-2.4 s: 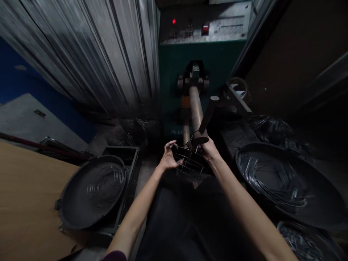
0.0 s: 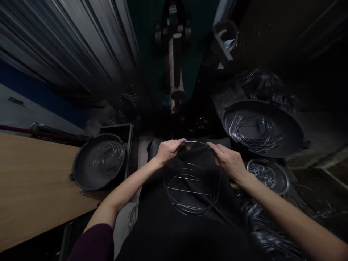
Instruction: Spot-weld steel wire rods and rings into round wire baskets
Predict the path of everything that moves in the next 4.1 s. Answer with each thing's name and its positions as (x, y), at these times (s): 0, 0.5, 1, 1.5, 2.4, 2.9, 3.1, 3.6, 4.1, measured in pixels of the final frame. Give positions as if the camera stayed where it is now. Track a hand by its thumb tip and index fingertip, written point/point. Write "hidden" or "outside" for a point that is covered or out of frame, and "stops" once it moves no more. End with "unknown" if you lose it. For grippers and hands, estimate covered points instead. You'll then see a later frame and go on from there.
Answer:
round wire basket with handle: (190, 185) (186, 183) (182, 177) (182, 173) (179, 170) (181, 171) (195, 179) (175, 159) (172, 149)
left hand: (183, 145)/(187, 141) (173, 136)/(178, 129) (168, 120)/(171, 116) (168, 118)/(171, 115) (166, 117)/(168, 116) (165, 119)/(168, 118) (155, 138)/(159, 139) (152, 148)/(157, 148) (156, 135)/(156, 144)
right hand: (214, 150)/(206, 143) (200, 137)/(191, 129) (189, 120)/(182, 115) (187, 118)/(184, 114) (184, 116)/(187, 118) (196, 124)/(196, 130) (209, 125)/(206, 129) (221, 138)/(213, 139) (268, 169)/(270, 173)

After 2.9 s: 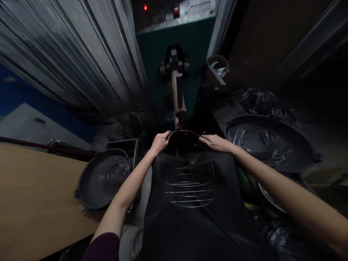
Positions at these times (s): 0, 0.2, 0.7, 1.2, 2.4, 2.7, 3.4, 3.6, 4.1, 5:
round wire basket with handle: (188, 186) (204, 194) (182, 172) (178, 162) (166, 143) (164, 144) (165, 144) (165, 144) (165, 142) (170, 155)
left hand: (171, 133)/(173, 133) (161, 151)/(165, 152) (159, 161)/(164, 161) (163, 148)/(163, 157) (152, 142)/(157, 140) (152, 141)/(157, 140) (152, 138)/(157, 138) (152, 137)/(156, 137) (150, 135)/(155, 134) (152, 156)/(158, 155)
right hand: (200, 138)/(201, 143) (212, 139)/(211, 142) (225, 151)/(218, 152) (283, 185)/(286, 190) (186, 133)/(188, 135) (183, 134)/(186, 135) (182, 133)/(186, 133) (182, 132)/(185, 132) (188, 134)/(191, 136) (181, 157)/(181, 158)

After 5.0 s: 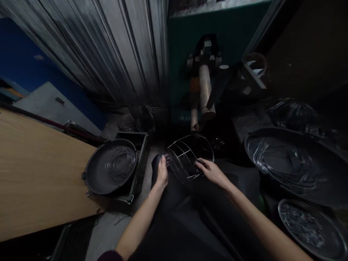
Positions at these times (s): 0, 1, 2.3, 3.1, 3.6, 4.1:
round wire basket with handle: (184, 158) (196, 155) (195, 168) (182, 150) (178, 145) (176, 146)
second short steel rod: hidden hidden hidden (218, 147) (205, 138) (203, 135)
left hand: (164, 156)/(170, 156) (182, 142)/(183, 149) (181, 156)/(183, 159) (170, 143)/(173, 146) (164, 141)/(168, 144) (163, 139)/(167, 143)
right hand: (197, 163)/(195, 163) (171, 184)/(173, 177) (309, 226)/(313, 228) (219, 149)/(219, 151) (206, 139)/(207, 140) (202, 136)/(205, 137)

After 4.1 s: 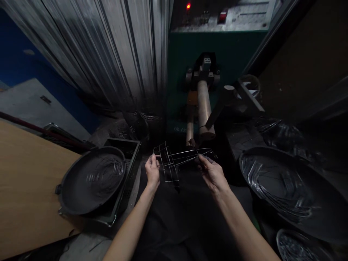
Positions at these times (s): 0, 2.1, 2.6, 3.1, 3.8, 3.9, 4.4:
round wire basket frame: hidden hidden hidden (132, 162) (196, 191) (196, 191) (202, 193)

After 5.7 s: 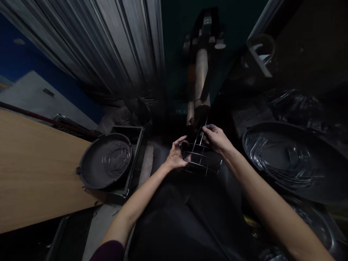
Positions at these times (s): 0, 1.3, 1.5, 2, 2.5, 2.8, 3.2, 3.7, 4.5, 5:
round wire basket frame: (200, 159) (194, 138) (193, 137) (191, 140) stops
U-shaped steel handle wire: (203, 132) (202, 126) (200, 128) (198, 127) (198, 127) (198, 127) (198, 127) (198, 127) hidden hidden
second U-shaped steel handle wire: hidden hidden hidden hidden hidden (288, 137) (239, 133) (224, 115) (198, 126) (197, 124)
left hand: (189, 156)/(184, 138) (185, 136)/(180, 116) (185, 136)/(180, 116) (179, 140)/(173, 123) (189, 165)/(191, 157) (270, 175)/(273, 164) (220, 154)/(223, 159) (193, 150)/(195, 141) (177, 135)/(169, 118) (176, 133)/(170, 116)
right hand: (200, 126)/(203, 129) (192, 111)/(199, 113) (193, 111)/(201, 113) (237, 122)/(236, 121) (296, 154)/(293, 154) (308, 118)/(318, 128) (247, 118)/(248, 123) (215, 122)/(211, 124) (198, 107)/(199, 111) (197, 105)/(198, 111)

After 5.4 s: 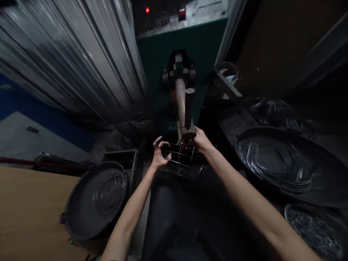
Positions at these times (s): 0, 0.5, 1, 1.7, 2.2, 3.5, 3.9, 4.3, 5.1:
round wire basket frame: (183, 160) (207, 203) (200, 207) (199, 195) (196, 199) (191, 171) (190, 159) stops
U-shaped steel handle wire: hidden (202, 137) (193, 155) (190, 162) (194, 158) hidden hidden hidden hidden
second U-shaped steel handle wire: (194, 147) (208, 141) (200, 160) (201, 170) (205, 169) (196, 145) hidden hidden hidden
left hand: (171, 154)/(161, 138) (199, 221)/(213, 208) (199, 186)/(195, 171) (202, 172)/(202, 173) (205, 173)/(209, 172) (186, 174)/(179, 162) (184, 162)/(175, 149) (184, 160)/(175, 145) (181, 159)/(171, 141)
right hand: (186, 128)/(187, 129) (216, 159)/(220, 157) (202, 158)/(195, 158) (202, 160)/(189, 148) (200, 209)/(191, 198) (187, 148)/(192, 148) (185, 136)/(191, 136) (185, 135)/(191, 134) (188, 131)/(194, 134)

